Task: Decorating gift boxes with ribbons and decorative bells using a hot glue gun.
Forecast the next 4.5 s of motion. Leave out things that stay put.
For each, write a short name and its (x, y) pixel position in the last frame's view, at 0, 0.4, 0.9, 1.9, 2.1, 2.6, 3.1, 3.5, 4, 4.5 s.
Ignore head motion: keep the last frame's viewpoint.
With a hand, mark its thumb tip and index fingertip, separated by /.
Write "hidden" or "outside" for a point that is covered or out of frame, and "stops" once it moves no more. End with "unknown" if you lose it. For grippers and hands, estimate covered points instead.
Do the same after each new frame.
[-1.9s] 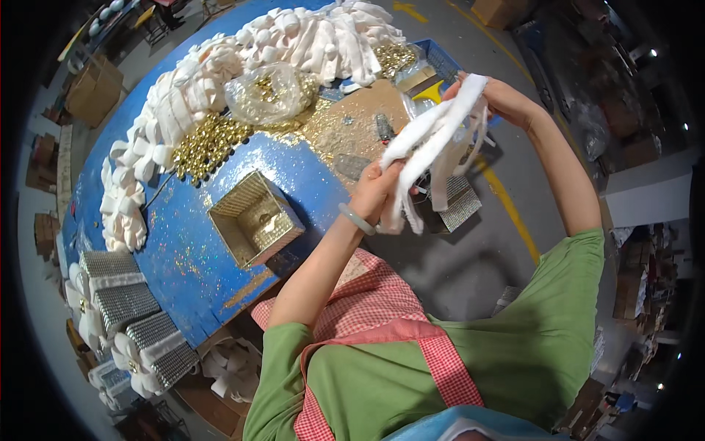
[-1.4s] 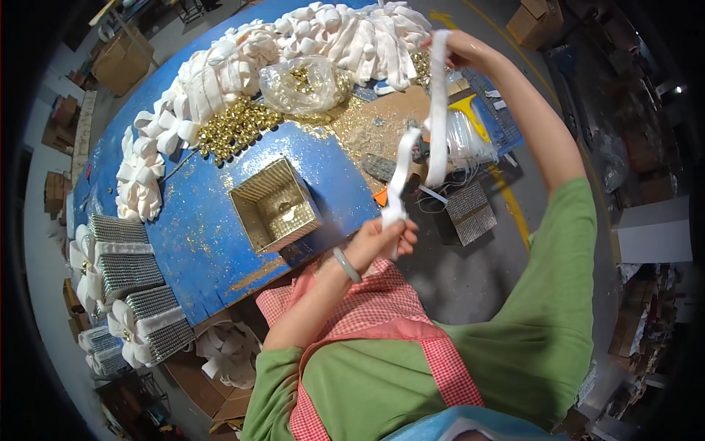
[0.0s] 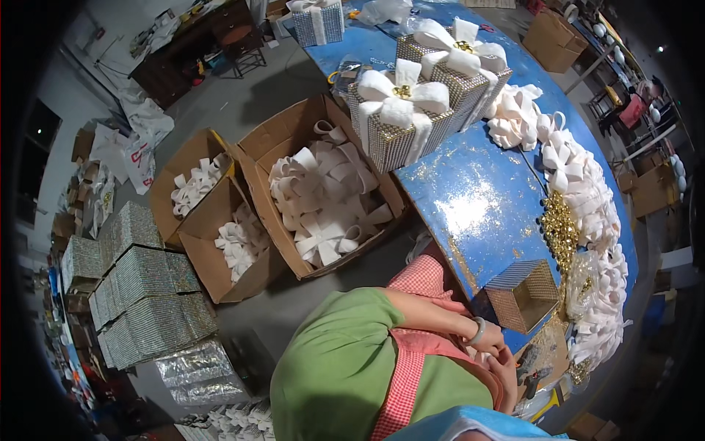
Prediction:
white plush ribbon strip: (481, 356) (487, 348) (475, 326) (460, 281) (458, 275) (454, 272) (455, 268) (454, 272) stops
white plush ribbon strip: (485, 359) (490, 352) (480, 329) (465, 286) (462, 280) (459, 276) (460, 273) (459, 277) stops
left hand: (498, 353)/(495, 350) (493, 343)/(494, 336) (417, 270)/(413, 267) (337, 73)/(330, 77) (337, 72)/(329, 78) (335, 70)/(332, 75) (340, 87)/(335, 74) (335, 71)/(333, 75) stops
right hand: (494, 357)/(496, 352) (497, 350)/(495, 349) (488, 331)/(484, 329) (469, 288)/(465, 291) (467, 283)/(465, 286) (465, 279)/(463, 282) (466, 275)/(463, 277) (466, 280)/(463, 282) stops

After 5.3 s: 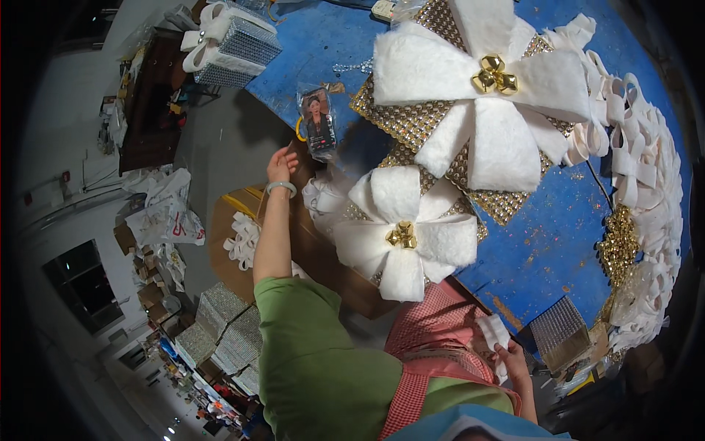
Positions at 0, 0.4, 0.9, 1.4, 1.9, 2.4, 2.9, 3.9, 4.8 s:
white plush ribbon strip: (495, 333) (495, 335) (495, 334) (491, 334) (490, 332) (491, 334) (496, 340) (541, 374) (537, 385)
white plush ribbon strip: (498, 338) (498, 340) (498, 340) (494, 339) (495, 338) (494, 340) (499, 346) (546, 380) (560, 403)
left hand: (283, 156)/(286, 148) (293, 175)/(294, 171) (318, 129)/(298, 115) (325, 134)/(301, 110) (304, 117)/(297, 112) (303, 119)/(299, 114) (285, 186)/(297, 179) (551, 368)/(548, 366) (547, 384)/(543, 382)
right hand: (502, 346)/(501, 346) (503, 348)/(501, 346) (504, 349)/(502, 349) (501, 348)/(499, 349) (500, 348)/(499, 347) (500, 348)/(498, 348) (505, 352)/(503, 352) (542, 386)/(533, 384) (552, 406)/(553, 399)

